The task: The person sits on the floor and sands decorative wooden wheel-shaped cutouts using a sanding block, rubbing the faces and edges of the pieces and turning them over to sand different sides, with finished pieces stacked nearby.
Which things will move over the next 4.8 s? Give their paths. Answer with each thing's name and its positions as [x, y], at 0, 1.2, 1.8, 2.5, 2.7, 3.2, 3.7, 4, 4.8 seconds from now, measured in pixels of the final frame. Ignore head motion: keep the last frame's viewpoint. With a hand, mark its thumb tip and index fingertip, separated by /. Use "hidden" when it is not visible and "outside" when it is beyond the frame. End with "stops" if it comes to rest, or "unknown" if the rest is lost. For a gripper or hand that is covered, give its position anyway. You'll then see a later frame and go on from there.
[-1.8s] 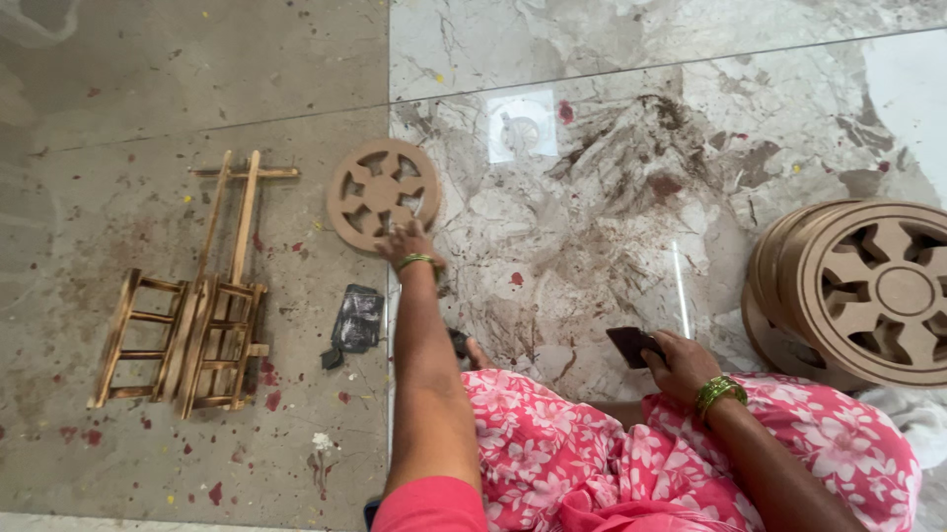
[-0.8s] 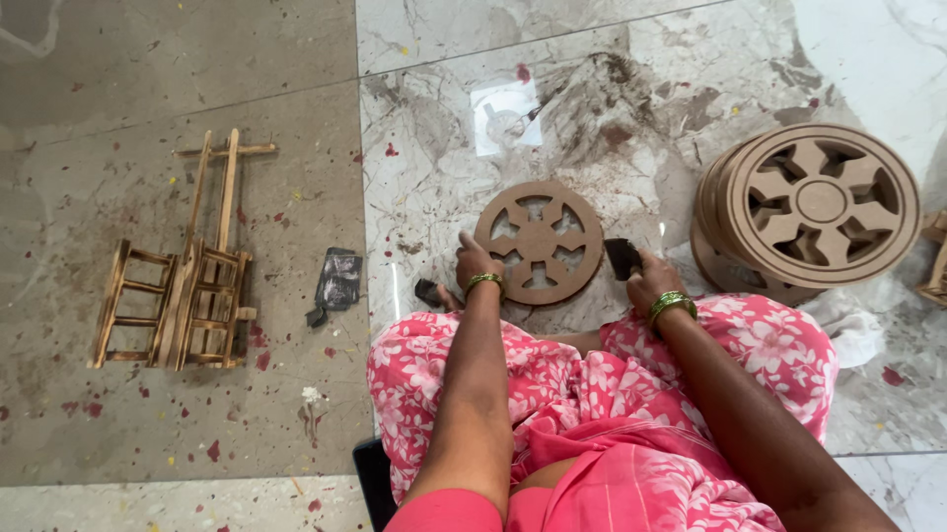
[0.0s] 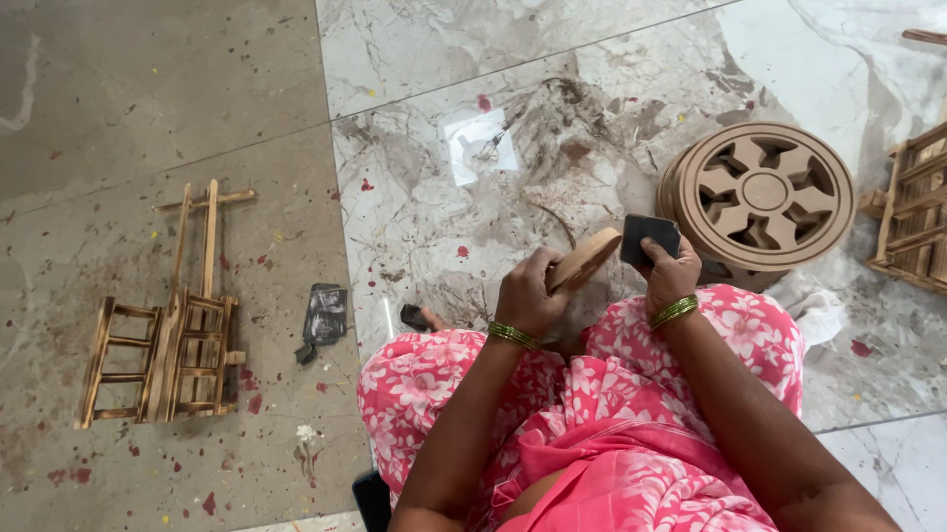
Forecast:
wooden wheel cutout: [583, 263] [586, 254] [582, 249] [575, 281] [570, 277] [574, 275] [567, 272] [562, 272] [577, 282]
dark sanding block: [650, 242] [612, 220] [649, 232] [576, 248] [575, 236] [579, 226] [577, 227] [615, 232] [575, 239]
left hand: [565, 278]/[559, 258] [581, 275]/[571, 258] [563, 287]/[567, 253] [579, 295]/[574, 287] [571, 288]/[564, 282] [564, 293]/[564, 273] [554, 297]/[557, 266] [547, 307]/[537, 272] [579, 285]/[570, 279]
right hand: [647, 238]/[652, 229] [594, 217]/[600, 194] [648, 209]/[655, 183] [564, 253]/[563, 230] [559, 233]/[557, 218] [561, 229]/[559, 225] [557, 232]/[558, 224] [613, 207]/[590, 219] [553, 239]/[570, 230]

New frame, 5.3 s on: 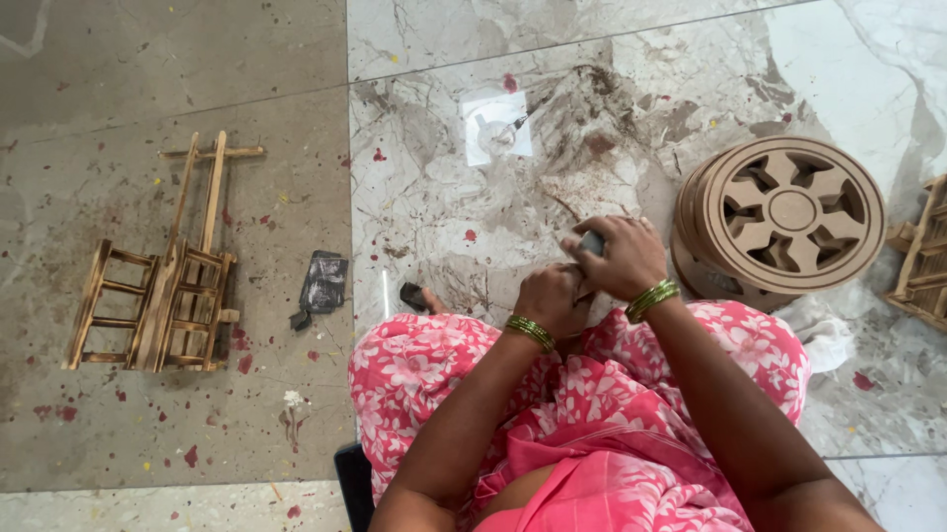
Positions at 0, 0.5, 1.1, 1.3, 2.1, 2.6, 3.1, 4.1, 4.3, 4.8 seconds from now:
wooden wheel cutout: [586, 282] [576, 289] [576, 271] [557, 276] [575, 265] [574, 264] [568, 264] [570, 254] [584, 240] [586, 239]
dark sanding block: [592, 244] [580, 249] [597, 230] [622, 253] [582, 256] [580, 253] [581, 241] [586, 250] [616, 224] [627, 218]
left hand: [591, 286]/[581, 285] [584, 291]/[573, 285] [564, 288]/[568, 264] [532, 291]/[532, 264] [576, 253]/[569, 248] [575, 251]/[568, 255] [574, 252]/[564, 257] [582, 252]/[572, 230] stops
right hand: [571, 237]/[586, 223] [558, 248]/[570, 227] [576, 227]/[580, 216] [630, 212]/[597, 228] [580, 249]/[573, 223] [574, 239]/[565, 218] [571, 228]/[563, 209] [589, 247]/[584, 230] [631, 236]/[609, 201] [635, 238]/[620, 197]

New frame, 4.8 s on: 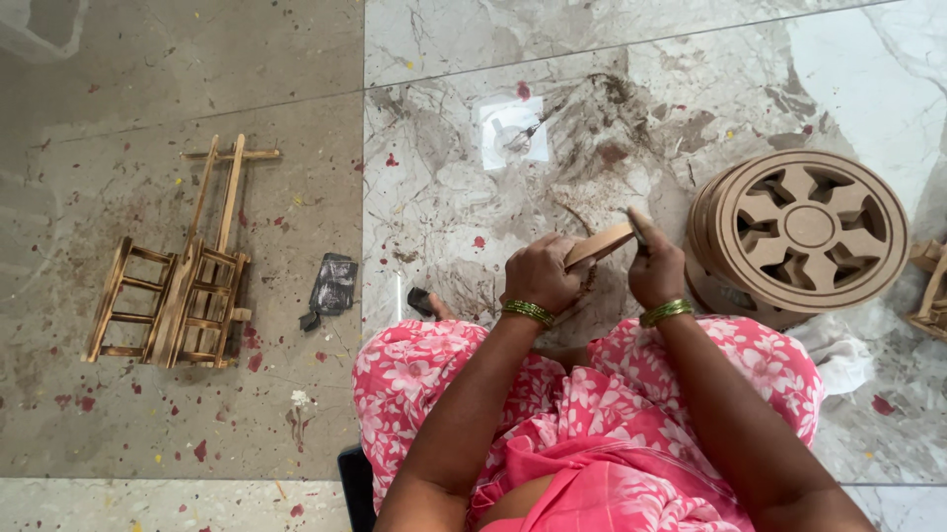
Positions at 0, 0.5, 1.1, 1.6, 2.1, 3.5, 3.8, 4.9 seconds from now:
wooden wheel cutout: [595, 250] [591, 251] [573, 253] [557, 264] [589, 256] [566, 267] [579, 263] [595, 252]
dark sanding block: [638, 229] [619, 236] [601, 239] [603, 247] [614, 240] [623, 248] [628, 245] [632, 229]
left hand: [589, 261]/[581, 241] [585, 261]/[574, 239] [574, 257]/[561, 241] [558, 275]/[537, 259] [585, 264]/[571, 250] [555, 284]/[538, 259] [560, 274]/[556, 257] [587, 265]/[573, 251]
right hand: [646, 249]/[631, 207] [636, 241]/[616, 218] [630, 249]/[602, 219] [613, 258]/[597, 238] [635, 244]/[614, 221] [631, 258]/[616, 229] [633, 254]/[618, 224] [650, 249]/[633, 212]

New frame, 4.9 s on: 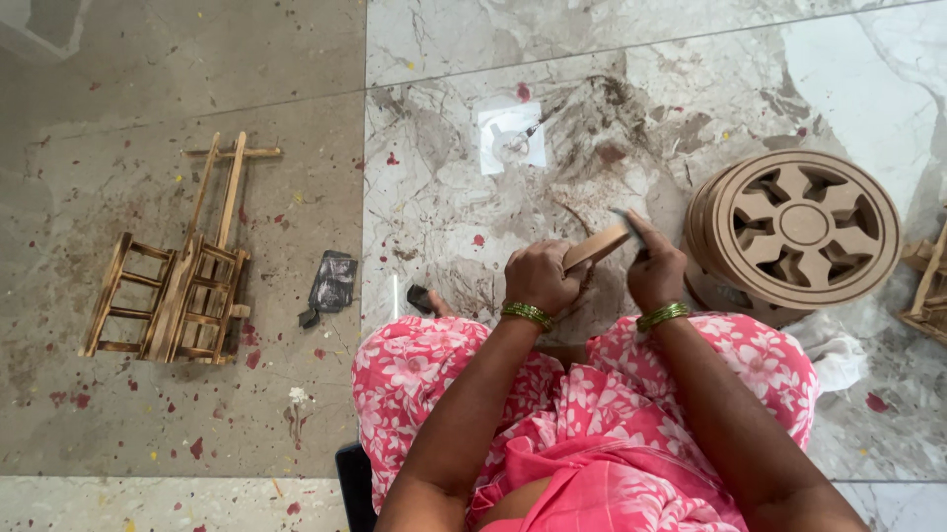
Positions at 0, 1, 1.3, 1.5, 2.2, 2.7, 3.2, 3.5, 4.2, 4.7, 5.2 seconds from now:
wooden wheel cutout: [593, 250] [551, 259] [588, 243] [591, 243] [603, 241] [593, 244] [582, 252] [588, 242] [581, 250] [573, 257] [554, 259]
dark sanding block: [630, 228] [606, 252] [603, 242] [612, 239] [650, 233] [625, 227] [629, 237] [608, 237] [598, 246] [587, 248] [608, 243]
left hand: [585, 262]/[572, 249] [550, 263]/[535, 250] [591, 244]/[579, 242] [592, 241]/[588, 226] [589, 250]/[578, 231] [584, 253]/[571, 235] [573, 259]/[559, 244] [588, 241]/[579, 233] [584, 248]/[576, 230] [576, 253]/[568, 243] [538, 266]/[518, 243]
right hand: [647, 247]/[631, 210] [615, 261]/[595, 237] [619, 242]/[606, 227] [633, 243]/[617, 218] [654, 243]/[646, 212] [645, 239]/[628, 203] [631, 244]/[623, 213] [624, 244]/[611, 222] [623, 250]/[595, 235] [618, 253]/[585, 236] [618, 255]/[601, 223]

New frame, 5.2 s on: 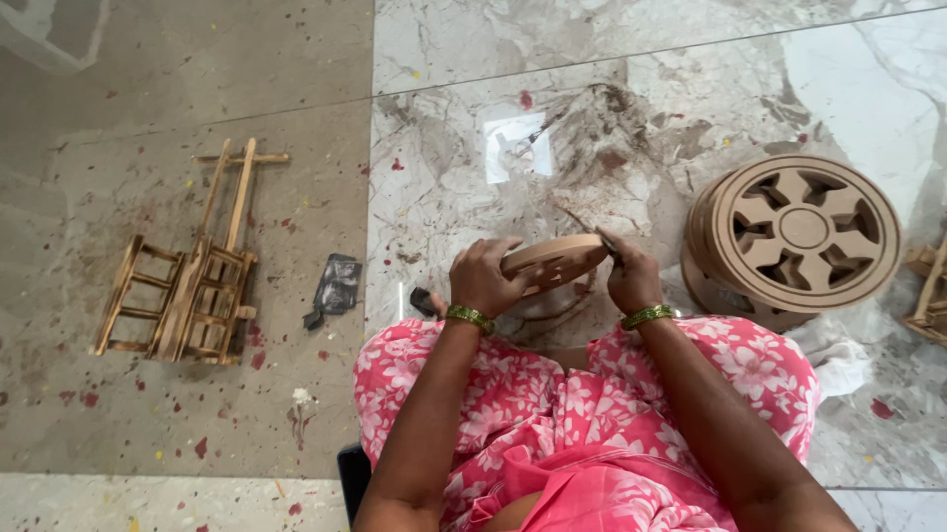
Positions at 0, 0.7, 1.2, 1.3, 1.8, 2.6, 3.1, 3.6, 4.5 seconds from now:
wooden wheel cutout: [555, 263] [588, 255] [581, 252] [596, 249] [583, 256] [603, 248] [592, 257] [575, 253] [509, 257]
dark sanding block: [610, 248] [603, 242] [598, 242] [622, 232] [595, 241] [642, 230] [601, 245] [654, 255] [591, 293]
left hand: [539, 270]/[520, 247] [588, 258]/[580, 239] [580, 254]/[568, 240] [586, 258]/[571, 239] [585, 259]/[569, 243] [593, 252]/[575, 248] [586, 248]/[584, 233] [553, 241]/[551, 201] [488, 242]/[448, 202]
right hand: [620, 260]/[603, 228] [621, 249]/[602, 228] [619, 254]/[595, 236] [645, 239]/[622, 217] [606, 248]/[595, 227] [658, 247]/[647, 213] [616, 256]/[593, 228] [652, 260]/[647, 225] [602, 302]/[603, 287]

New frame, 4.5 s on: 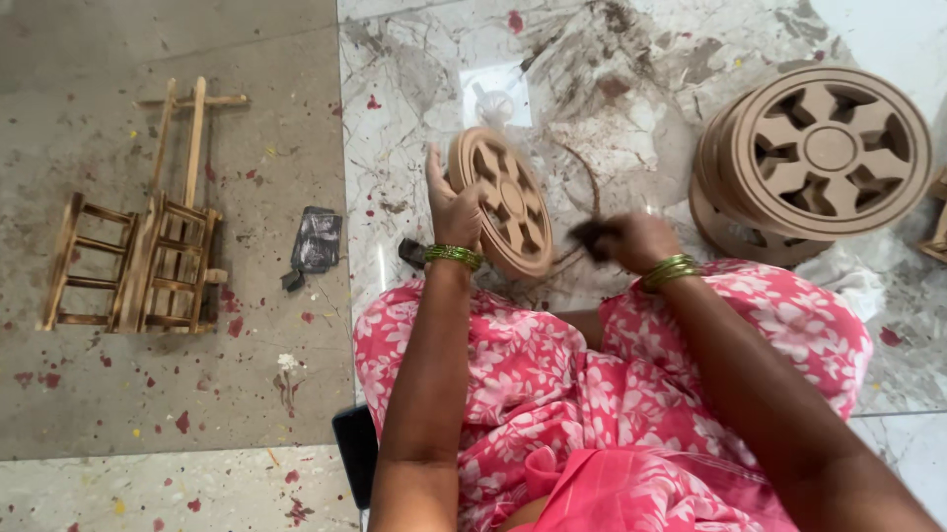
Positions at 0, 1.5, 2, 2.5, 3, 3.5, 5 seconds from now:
wooden wheel cutout: [505, 201] [470, 130] [571, 222] [578, 232] [581, 231] [576, 231] [571, 228]
dark sanding block: [590, 238] [579, 266] [605, 163] [586, 158] [592, 155] [588, 156] [583, 157]
left hand: [481, 184]/[434, 141] [460, 175]/[386, 131] [551, 214]/[536, 160] [558, 223]/[561, 179] [552, 229]/[558, 179] [547, 229]/[552, 177] [550, 219]/[551, 196]
right hand: [602, 247]/[603, 231] [585, 252]/[587, 247] [608, 163]/[620, 166] [577, 183]/[577, 173] [585, 174]/[580, 173] [593, 176]/[584, 167] [576, 178]/[570, 160]

